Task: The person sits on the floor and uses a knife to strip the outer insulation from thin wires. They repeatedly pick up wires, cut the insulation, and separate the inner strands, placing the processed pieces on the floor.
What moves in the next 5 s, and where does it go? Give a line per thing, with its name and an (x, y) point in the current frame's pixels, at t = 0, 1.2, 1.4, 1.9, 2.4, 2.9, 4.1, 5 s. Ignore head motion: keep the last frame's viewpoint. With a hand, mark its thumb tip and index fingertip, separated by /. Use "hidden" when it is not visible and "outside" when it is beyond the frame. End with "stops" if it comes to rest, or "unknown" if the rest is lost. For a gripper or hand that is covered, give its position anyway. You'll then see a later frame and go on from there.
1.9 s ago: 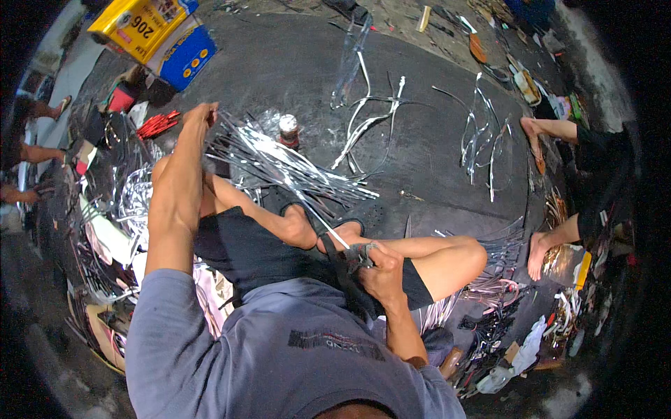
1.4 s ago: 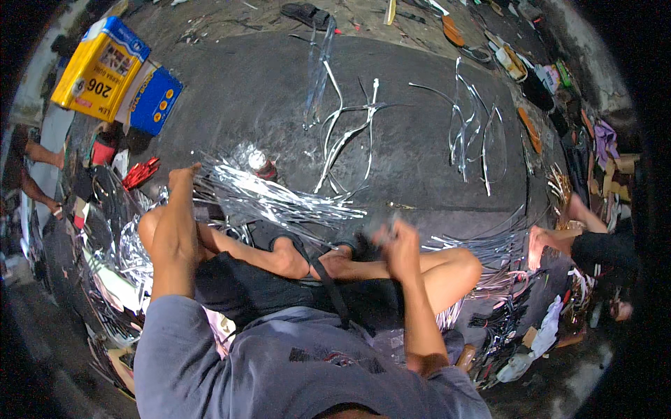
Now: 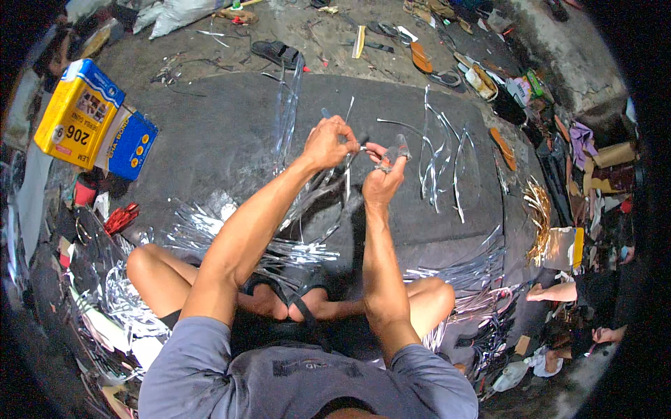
scissors with cloth-wrapped handles: (394, 154) (567, 278) (558, 233) (594, 244) (510, 279) (337, 255) (264, 320) (323, 226)
thin silver strip: (341, 162) (504, 239) (424, 232) (525, 226) (464, 260) (298, 254) (199, 271) (234, 236)
thin silver strip: hidden hidden (376, 274) (370, 243) (334, 240) stops
left hand: (355, 145)/(351, 143) (428, 247)/(434, 205) (409, 237)/(406, 217) (364, 208)/(360, 216) (427, 265)/(439, 247) (285, 244)/(285, 230) (138, 220)/(142, 221) (175, 211)/(163, 221)
right hand: (385, 155)/(393, 139) (574, 269)/(565, 238) (566, 234)/(553, 204) (596, 253)/(599, 219) (534, 284)/(502, 254) (321, 282)/(328, 223) (269, 325)/(269, 316) (322, 237)/(324, 223)

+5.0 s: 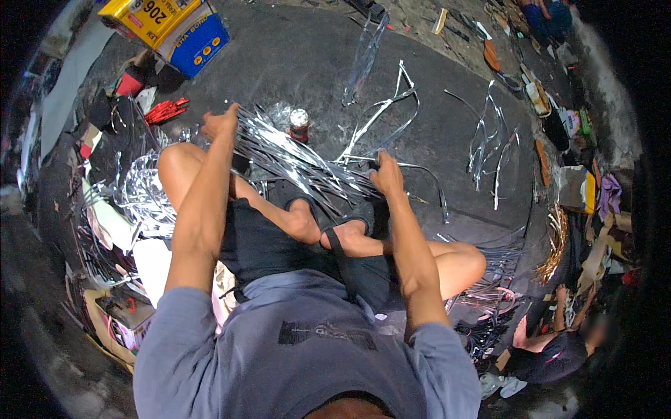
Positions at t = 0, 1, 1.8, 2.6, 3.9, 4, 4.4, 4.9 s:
scissors with cloth-wrapped handles: (377, 163) (381, 176) (344, 196) (335, 239) (420, 117) (420, 115) (449, 116) (449, 145)
thin silver strip: (409, 166) (375, 171) (344, 199) (285, 181) hidden hidden hidden hidden
thin silver strip: (372, 118) (372, 118) (372, 118) (372, 118) (372, 118) (392, 100) (426, 110) (421, 135)
left hand: (231, 111)/(214, 119) (368, 160)/(364, 158) (331, 180)/(330, 172) (229, 98)/(227, 101) (382, 147)/(377, 143) (385, 131)/(381, 127) (442, 95)/(437, 81) (441, 122)/(437, 117)
right hand: (373, 173)/(379, 162) (384, 182)/(384, 178) (342, 203)/(347, 189) (339, 242)/(341, 234) (412, 120)/(428, 114) (413, 114)/(425, 111) (450, 111)/(439, 113) (449, 137)/(437, 136)

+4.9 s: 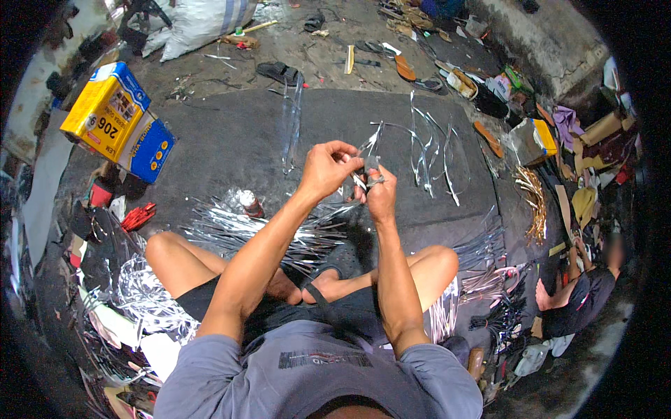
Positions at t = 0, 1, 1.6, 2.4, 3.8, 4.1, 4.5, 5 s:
scissors with cloth-wrapped handles: (372, 173) (399, 222) (351, 114) (549, 257) (311, 264) (305, 264) (306, 258) (288, 273)
thin silver strip: (356, 174) (175, 84) (320, 96) (493, 260) (323, 261) (321, 259) (318, 253) (274, 239)
thin curved silver strip: hidden hidden hidden (346, 177) (305, 180) stops
left hand: (357, 158)/(354, 154) (149, 53)/(148, 60) (296, 87)/(296, 87) (277, 141)/(272, 146) (303, 248)/(299, 244) (301, 251)/(299, 246) (294, 250)/(297, 246) (231, 209)/(232, 209)
right hand: (369, 167)/(359, 171) (409, 218)/(411, 228) (366, 113)/(372, 101) (551, 254)/(549, 256) (310, 270)/(315, 263) (309, 267)/(312, 260) (308, 262)/(311, 256) (295, 278)/(294, 273)

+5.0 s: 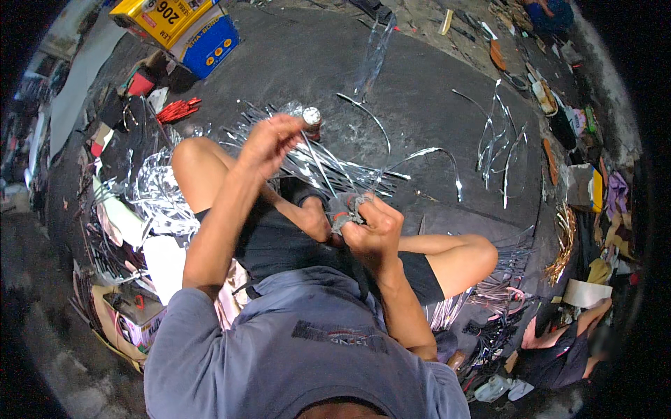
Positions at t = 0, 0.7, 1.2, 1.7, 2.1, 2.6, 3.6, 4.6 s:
scissors with cloth-wrapped handles: (345, 211) (392, 282) (413, 264) (411, 190) (369, 185) (343, 188) (400, 244) (402, 175)
thin silver strip: (321, 168) (278, 146) hidden hidden hidden hidden hidden hidden
thin curved silver strip: (372, 117) (372, 117) (372, 117) (391, 174) (365, 173) (340, 169) hidden hidden
thin bent silver strip: (432, 150) (432, 150) (432, 150) (432, 150) (432, 150) (432, 150) (432, 150) (388, 186)
left hand: (296, 121)/(298, 121) (224, 107)/(216, 109) (368, 206)/(370, 202) (399, 166)/(400, 166) (355, 159)/(357, 157) (316, 142)/(319, 139) (378, 153)/(372, 145) (379, 190)/(383, 187)
right hand: (350, 218)/(352, 213) (391, 284)/(391, 276) (413, 269)/(414, 254) (404, 198)/(419, 179) (374, 194)/(379, 180) (353, 199)/(358, 189) (401, 248)/(402, 237) (409, 179)/(415, 165)

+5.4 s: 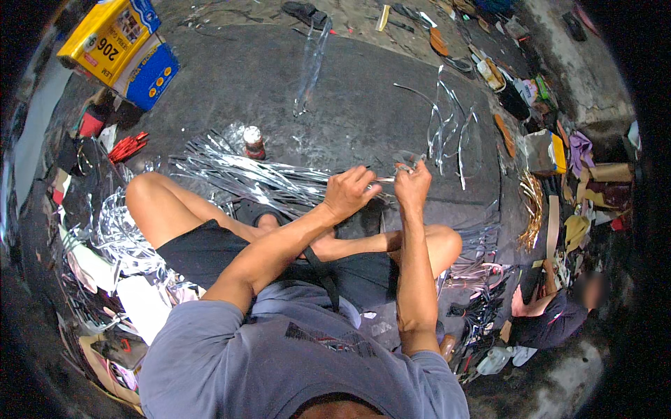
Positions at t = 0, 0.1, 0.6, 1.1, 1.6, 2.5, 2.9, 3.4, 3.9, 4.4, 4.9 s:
scissors with cloth-wrapped handles: (406, 163) (407, 164) (436, 160) (485, 171) (433, 152) (320, 179) (315, 184) (293, 217) (349, 274) (362, 221) (378, 218)
thin bent silver strip: (385, 180) (385, 182) (401, 181) (415, 205) (392, 164) (322, 163) (312, 171) (249, 153) (266, 215) hidden hidden
left hand: (376, 188)/(372, 179) (373, 187)/(369, 182) (396, 199)/(375, 187) (382, 207)/(374, 200) (367, 160)/(371, 147) (299, 158)/(297, 153) (296, 171)/(301, 165) (197, 108)/(200, 111) (189, 143)/(183, 153) (290, 101)/(290, 87) (302, 116)/(303, 108)
right hand: (402, 168)/(406, 157) (411, 168)/(417, 158) (430, 163)/(432, 155) (478, 167)/(483, 164) (427, 158)/(427, 146) (320, 186)/(325, 173) (317, 191)/(320, 182) (300, 218)/(302, 212) (350, 280)/(351, 275) (357, 223)/(359, 211) (374, 222)/(375, 214)

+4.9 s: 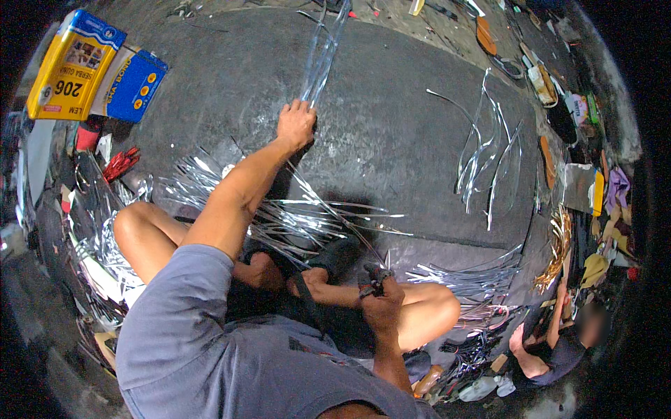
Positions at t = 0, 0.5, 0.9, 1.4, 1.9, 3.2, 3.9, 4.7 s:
scissors with cloth-wrapped handles: (373, 281) (374, 279) (378, 280) (456, 281) (279, 283) (337, 313) (399, 264) (283, 291)
thin bluish silver strip: (318, 63) (317, 63) outside (467, 132) (267, 274) hidden hidden hidden
thin bluish silver strip: hidden hidden hidden hidden (281, 107) (281, 107) (340, 114) (214, 371)
left hand: (308, 126)/(310, 115) (317, 119)/(315, 118) outside (533, 195)/(514, 87) (250, 255)/(252, 245) (230, 124)/(226, 114) (355, 127)/(355, 121) (264, 264)/(266, 254)
right hand: (368, 285)/(370, 275) (370, 283)/(371, 268) (378, 281)/(379, 275) (384, 275)/(509, 239) (274, 287)/(274, 274) (338, 322)/(338, 309) (391, 264)/(402, 251) (285, 294)/(287, 288)

